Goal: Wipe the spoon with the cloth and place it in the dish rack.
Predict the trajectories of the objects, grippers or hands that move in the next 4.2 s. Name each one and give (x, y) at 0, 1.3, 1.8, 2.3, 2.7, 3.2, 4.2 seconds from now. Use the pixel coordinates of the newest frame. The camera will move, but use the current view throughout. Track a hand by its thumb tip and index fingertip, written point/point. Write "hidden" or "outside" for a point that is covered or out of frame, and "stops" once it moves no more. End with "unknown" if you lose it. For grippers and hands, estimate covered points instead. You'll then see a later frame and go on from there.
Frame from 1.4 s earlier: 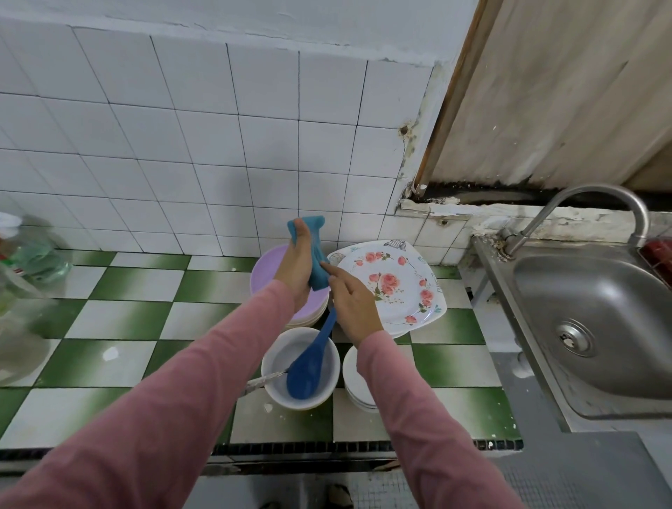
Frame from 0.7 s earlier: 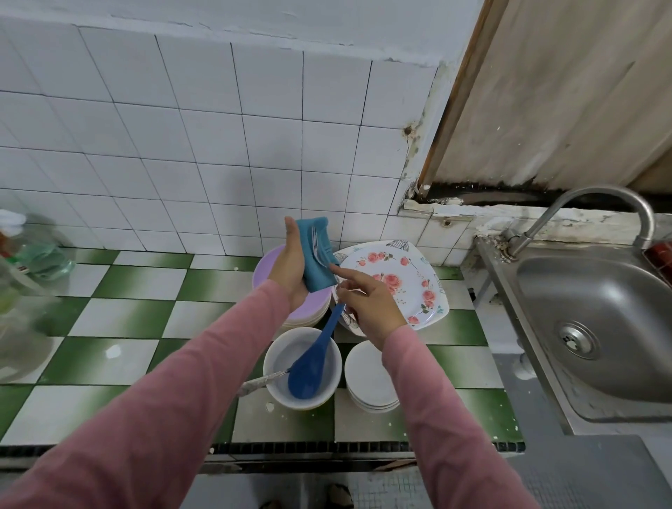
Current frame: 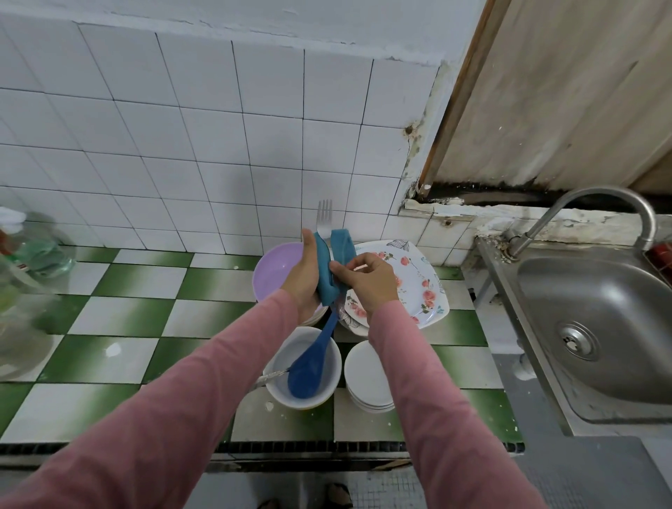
blue cloth: (332, 267) (322, 297) (308, 280) (332, 268) (333, 280) (405, 288) outside
metal fork: (328, 244) (361, 264) (364, 262) (353, 265) (355, 268) (446, 295) outside
left hand: (308, 229)/(340, 260) (325, 246)/(333, 280) (316, 246)/(316, 272) (344, 265)/(352, 261) (345, 257)/(347, 288) (417, 243)/(411, 275) outside
right hand: (329, 264)/(345, 269) (355, 263)/(380, 252) (383, 252)/(386, 250) (364, 257)/(354, 263) (375, 255)/(364, 263) (471, 276)/(467, 283) outside

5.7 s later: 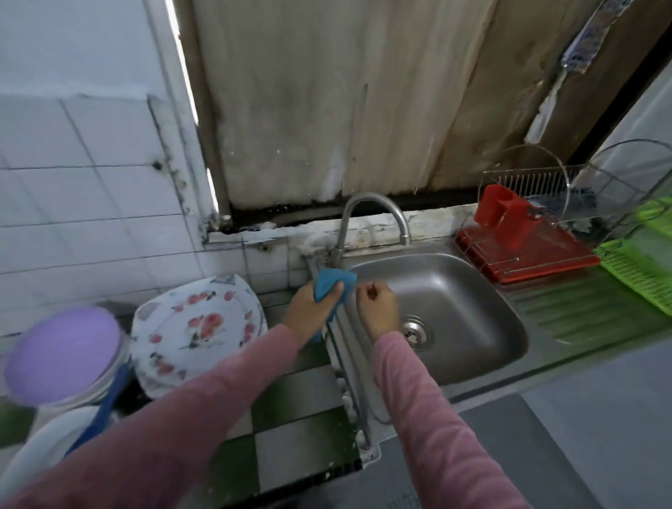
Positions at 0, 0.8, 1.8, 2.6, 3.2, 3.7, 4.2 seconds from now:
blue cloth: (334, 288) (26, 383) outside outside outside (2, 364) (33, 353)
blue plastic rice spoon: (102, 418) (102, 418) (79, 458) (41, 374) (41, 385) (21, 400) (40, 395)
left hand: (341, 283)/(340, 297) (37, 379)/(40, 362) outside outside outside (9, 374)/(1, 328) (40, 362)/(19, 328)
right hand: (360, 293)/(355, 301) (111, 384)/(129, 368) (83, 431)/(73, 417) (55, 377)/(44, 379) (37, 390)/(34, 392) (43, 356)/(2, 380) (70, 344)/(8, 376)

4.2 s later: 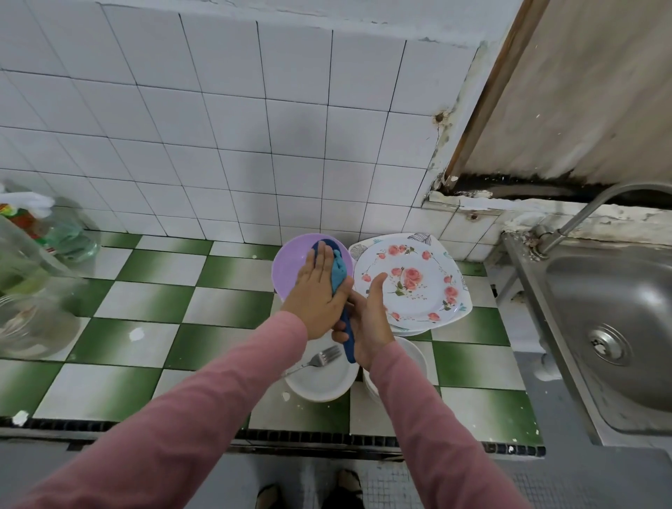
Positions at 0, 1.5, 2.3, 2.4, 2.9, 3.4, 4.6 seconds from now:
blue cloth: (337, 269) (309, 278) (340, 244) (344, 251) (345, 248) (342, 229) (349, 256)
blue plastic rice spoon: (343, 304) (343, 279) (347, 294) (348, 296) (347, 313) (345, 304) (333, 247)
left hand: (347, 278)/(324, 245) (298, 245)/(308, 258) (345, 246)/(332, 221) (350, 254)/(339, 227) (354, 248)/(344, 224) (350, 227)/(333, 201) (353, 259)/(352, 234)
right hand: (381, 271)/(323, 282) (357, 274)/(340, 289) (344, 304)/(346, 277) (343, 305)/(343, 276) (380, 270)/(330, 278) (379, 261)/(330, 271) (373, 231)/(339, 249)

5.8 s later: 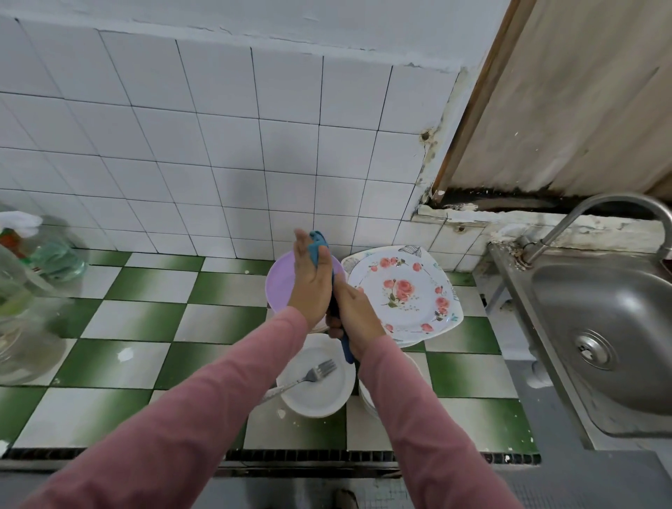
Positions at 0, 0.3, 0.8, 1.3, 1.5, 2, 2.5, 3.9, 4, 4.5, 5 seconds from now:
blue cloth: (316, 248) (337, 263) (335, 256) (333, 265) (340, 274) (349, 275) (350, 297) outside outside outside outside
blue plastic rice spoon: (334, 302) (348, 311) (343, 310) (347, 304) (347, 300) (353, 302) (400, 296) outside outside outside outside
left hand: (329, 240)/(302, 226) (343, 268)/(323, 239) (344, 263)/(320, 229) (367, 284)/(341, 257) (363, 290)/(345, 264) (351, 283)/(348, 282) (342, 273)/(354, 280) outside outside outside outside
right hand: (335, 275)/(318, 298) (344, 276)/(327, 298) (343, 278)/(327, 299) (349, 284)/(329, 282) (349, 285)/(330, 289) (361, 285)/(340, 299) (393, 288)/(388, 294) outside outside outside outside

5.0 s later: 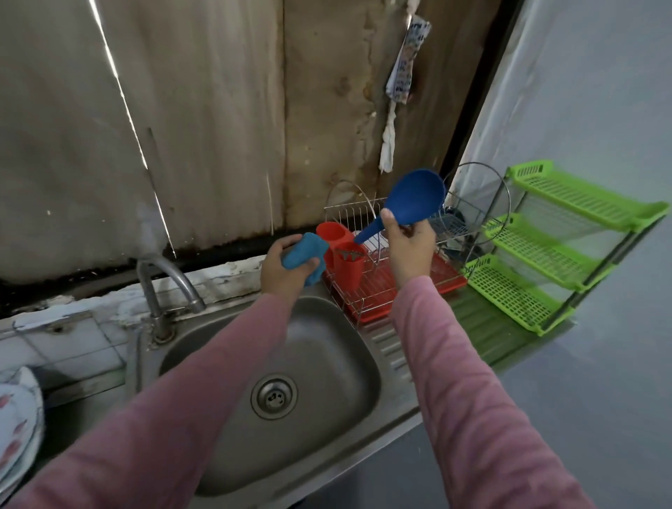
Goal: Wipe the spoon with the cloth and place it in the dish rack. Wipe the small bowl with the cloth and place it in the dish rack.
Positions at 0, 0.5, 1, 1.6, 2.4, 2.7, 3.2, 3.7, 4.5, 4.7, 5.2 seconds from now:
blue cloth: (307, 256) (300, 285) (275, 346) outside outside outside outside outside outside outside outside
blue plastic rice spoon: (403, 207) (362, 248) (368, 245) hidden hidden hidden hidden hidden hidden hidden hidden
left hand: (319, 258)/(300, 236) (308, 288)/(295, 270) (287, 354)/(267, 332) outside outside outside outside outside outside outside outside
right hand: (382, 211)/(387, 210) (373, 262)/(367, 252) (329, 340)/(338, 323) outside outside outside outside outside outside outside outside

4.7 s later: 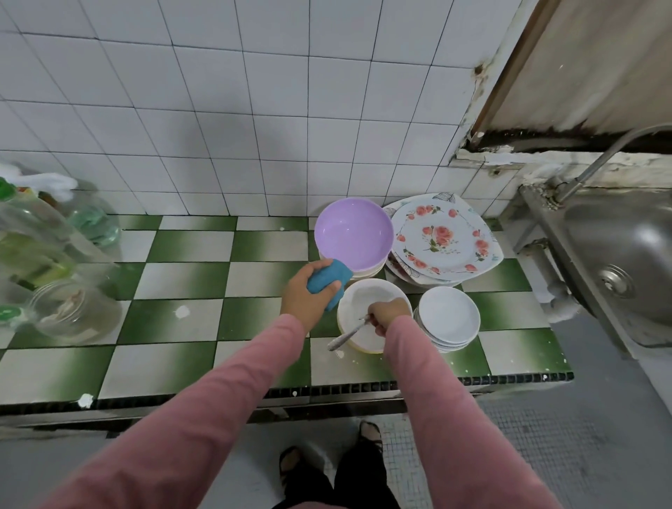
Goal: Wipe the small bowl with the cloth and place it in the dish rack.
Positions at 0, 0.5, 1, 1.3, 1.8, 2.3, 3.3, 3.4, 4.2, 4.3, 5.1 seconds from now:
blue cloth: (331, 280) (354, 248) (385, 208) (413, 181) (431, 207) (442, 215) (419, 198) (432, 197) (447, 223) (450, 224) (448, 231)
metal fork: (358, 326) (401, 266) (430, 239) (444, 239) (443, 246) (458, 251) (469, 233) (460, 235) (477, 227) stops
left hand: (338, 283)/(332, 263) (360, 246)/(347, 229) (393, 203)/(371, 187) (419, 185)/(403, 160) (422, 217)/(431, 189) (437, 225)/(447, 195) (425, 186)/(413, 175) (440, 186)/(429, 172) (456, 208)/(442, 199) (460, 207)/(447, 201) (459, 214)/(449, 213)
right hand: (373, 317)/(373, 317) (394, 275)/(392, 261) (422, 240)/(414, 230) (431, 239)/(433, 226) (437, 248)/(424, 233) (443, 242)/(430, 225) (457, 237)/(448, 220) (451, 241)/(439, 223) (470, 228)/(477, 210) (468, 230)/(473, 209) (486, 196)/(479, 204)

